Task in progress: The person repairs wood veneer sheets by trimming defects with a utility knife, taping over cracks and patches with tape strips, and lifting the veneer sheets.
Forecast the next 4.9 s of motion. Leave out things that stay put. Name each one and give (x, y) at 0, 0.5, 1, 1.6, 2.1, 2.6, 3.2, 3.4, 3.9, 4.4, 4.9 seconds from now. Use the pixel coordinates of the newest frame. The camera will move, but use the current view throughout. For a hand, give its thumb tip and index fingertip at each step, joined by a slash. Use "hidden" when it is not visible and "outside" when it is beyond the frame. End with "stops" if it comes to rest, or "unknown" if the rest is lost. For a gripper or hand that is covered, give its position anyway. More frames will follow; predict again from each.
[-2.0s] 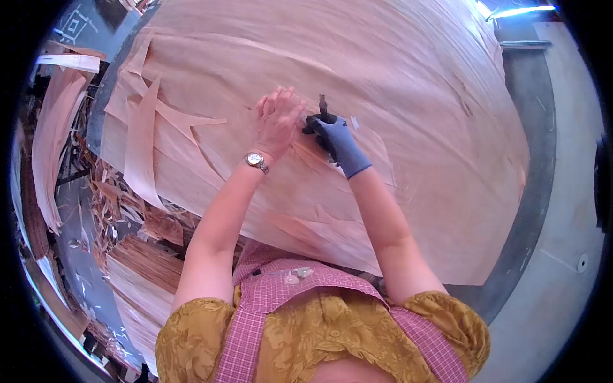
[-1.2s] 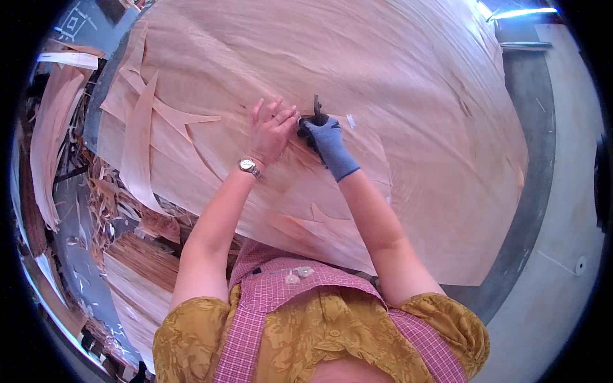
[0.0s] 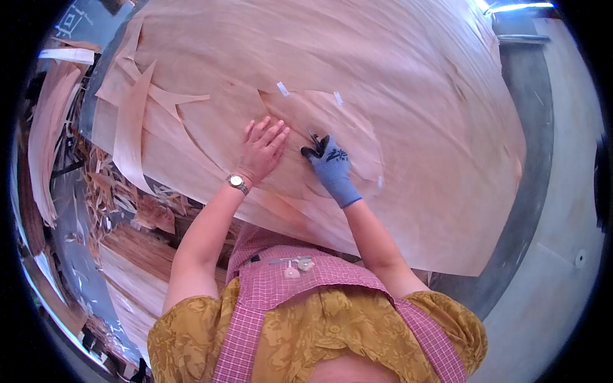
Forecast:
utility knife: (315, 143) (404, 190) (415, 212) hidden hidden hidden hidden hidden hidden hidden hidden
large patched veneer sheet: (330, 98) (330, 98) (355, 103) (362, 103) (367, 112) (362, 145) (342, 132) (342, 134) (314, 118) (306, 126) (293, 118)
left hand: (281, 146)/(288, 129) (262, 137)/(261, 108) (180, 186)/(182, 187) (192, 185)/(193, 191) (181, 188)/(186, 188) (179, 217)/(182, 214) (163, 211)/(166, 214) (159, 218)/(162, 218) (159, 218)/(162, 220) (151, 229)/(152, 231) (142, 222)/(148, 226)
right hand: (308, 150)/(323, 145) (402, 188)/(412, 181) (412, 214)/(424, 207) (412, 262)/(410, 263) (408, 274)/(404, 276) (390, 297)/(388, 298) (400, 293)/(400, 294) (403, 251)/(408, 245) (374, 152)/(384, 140) (361, 175)/(374, 160) (346, 166)/(361, 152)

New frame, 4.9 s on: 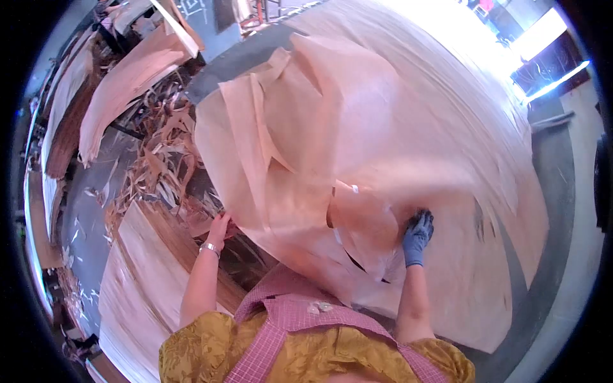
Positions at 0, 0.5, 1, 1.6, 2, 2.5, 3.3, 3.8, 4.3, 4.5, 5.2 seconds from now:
utility knife: hidden hidden hidden hidden hidden hidden hidden hidden hidden (458, 299) (454, 352)
large patched veneer sheet: (369, 182) (333, 140) (318, 130) (281, 127) (270, 141) (309, 169) (347, 190) (400, 223) (378, 222) stops
long tapered veneer strip: (247, 144) (247, 144) (247, 144) (247, 144) (247, 144) (218, 142) (184, 117) (364, 158) (441, 234) (447, 242) (456, 303)
left hand: (229, 211)/(231, 217) (200, 103)/(194, 101) (184, 109)/(181, 112) (144, 143)/(143, 145) (166, 131)/(168, 134) (214, 134)/(214, 138) (171, 113)/(179, 111) (391, 160)/(397, 166) (467, 253)/(467, 249) (470, 263)/(470, 261) (487, 309)/(484, 306)

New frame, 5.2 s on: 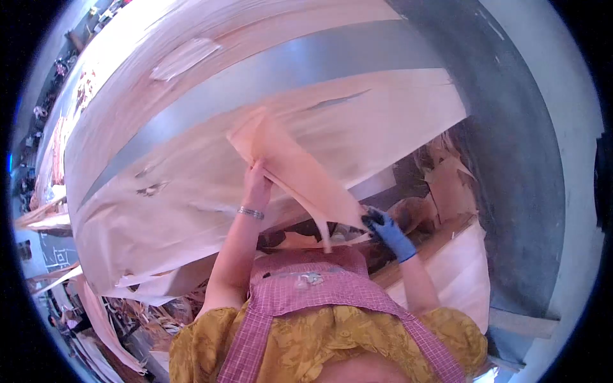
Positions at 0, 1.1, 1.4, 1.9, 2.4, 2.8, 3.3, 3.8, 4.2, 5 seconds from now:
utility knife: (365, 212) (430, 132) (434, 153) (438, 91) (443, 64) (446, 88) (397, 73) (341, 93) (340, 93) (292, 119)
long tapered veneer strip: (292, 170) (433, 80) (410, 27) (435, 68) (478, 59) (504, 59) (394, 64) (355, 76) (350, 80) (344, 103)
left hand: (264, 154)/(268, 151) (63, 76)/(53, 77) (378, 51)/(381, 38) (406, 109)/(410, 98) (399, 127)/(391, 128) (407, 147)/(379, 146) (287, 106)/(284, 106) (281, 114)/(278, 120) (305, 111)/(288, 108) (287, 121)/(276, 115)
right hand: (365, 223)/(367, 214) (434, 135)/(432, 126) (438, 152)/(433, 144) (435, 92)/(434, 97) (441, 70)/(435, 69) (450, 92)/(445, 94) (398, 73)/(399, 74) (346, 98)/(346, 89) (345, 100)/(345, 90) (301, 118)/(297, 112)

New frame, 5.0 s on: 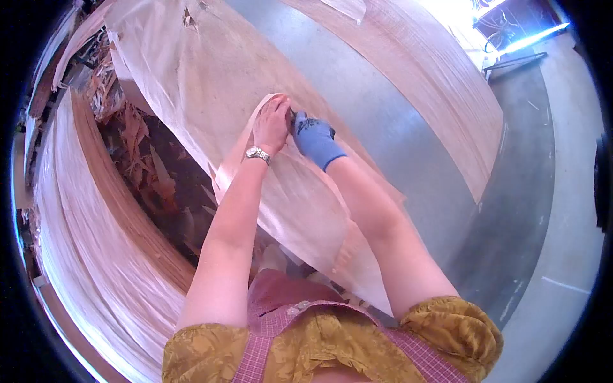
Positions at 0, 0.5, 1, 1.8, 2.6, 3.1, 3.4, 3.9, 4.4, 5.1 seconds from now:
utility knife: (292, 119) (349, 196) (341, 145) (375, 195) (395, 187) (370, 184) (367, 187) (342, 299) (379, 347) (423, 275)
long tapered veneer strip: (306, 158) (325, 159) (323, 163) (349, 186) (359, 203) (345, 201) (345, 217) (250, 321) (365, 350) (404, 288)
left hand: (284, 113)/(287, 99) (304, 129)/(289, 100) (305, 132)/(285, 94) (342, 172)/(337, 148) (352, 187)/(348, 163) (330, 190)/(337, 181) (293, 226)/(297, 223) (230, 348)/(224, 343) (311, 349)/(316, 332) (398, 291)/(391, 288)
right hand: (297, 128)/(304, 122) (356, 206)/(360, 198) (348, 155)/(347, 148) (375, 203)/(380, 199) (395, 196)/(401, 188) (365, 197)/(363, 193) (363, 199)/(362, 194) (349, 306)/(352, 298) (385, 352)/(387, 346) (420, 285)/(417, 284)

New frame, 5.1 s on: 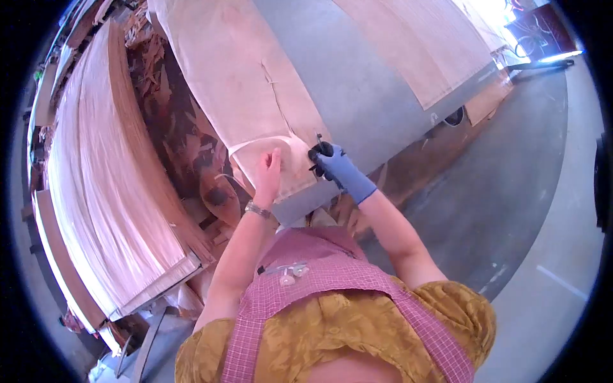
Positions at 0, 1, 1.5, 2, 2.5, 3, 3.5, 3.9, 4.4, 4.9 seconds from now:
utility knife: (319, 143) (327, 153) (326, 154) (319, 155) (317, 176) (328, 147) (325, 152) (324, 150) (299, 134) (301, 149)
long tapered veneer strip: (292, 153) (304, 159) (307, 165) (303, 176) (300, 193) (304, 142) (304, 143) (304, 144) (297, 142) (307, 154)
left hand: (283, 154)/(282, 155) (294, 152)/(295, 156) (303, 154)/(300, 158) (286, 152)/(292, 153) (234, 152)/(245, 150) (281, 143)/(284, 148) (302, 158)/(297, 162) (305, 161)/(296, 160) (288, 160)/(284, 139) (283, 139)/(288, 120)
right hand: (311, 154)/(312, 157) (327, 163)/(335, 160) (320, 169)/(329, 167) (309, 167)/(311, 161) (312, 193)/(316, 188) (316, 160)/(316, 158) (320, 164)/(332, 162) (321, 166)/(333, 160) (301, 146)/(309, 142) (302, 166)/(310, 157)

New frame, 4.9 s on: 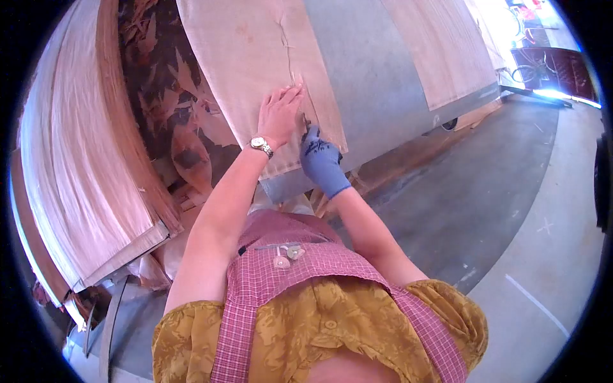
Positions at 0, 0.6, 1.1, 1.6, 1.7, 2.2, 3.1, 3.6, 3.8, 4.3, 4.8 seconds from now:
utility knife: (307, 124) (322, 121) (325, 133) (355, 179) (354, 148) (355, 69) (307, 184) (344, 216) (388, 257) (430, 318) (530, 355)
small veneer sliver: hidden hidden hidden hidden hidden (327, 77) (348, 85) (348, 85) (348, 85) hidden hidden
long white tape strip: (534, 302) (534, 302) (534, 302) (534, 302) (534, 302) (534, 302) (534, 302) (534, 302) (534, 302) (534, 302) (535, 349)
left hand: (293, 110)/(303, 91) (310, 123)/(302, 84) (311, 124)/(302, 80) (307, 124)/(297, 79) (308, 123)/(292, 77) (307, 124)/(275, 83) (309, 129)/(282, 86) (314, 123)/(320, 95) (328, 124)/(342, 103) (526, 310)/(539, 296) (496, 320)/(487, 320)
right hand: (306, 142)/(315, 135) (323, 137)/(328, 130) (331, 145)/(337, 141) (355, 184)/(357, 173) (352, 158)/(353, 147) (330, 79)/(330, 81) (312, 190)/(313, 170) (337, 216)/(344, 216) (381, 255)/(380, 251) (432, 315)/(430, 306) (536, 349)/(540, 343)

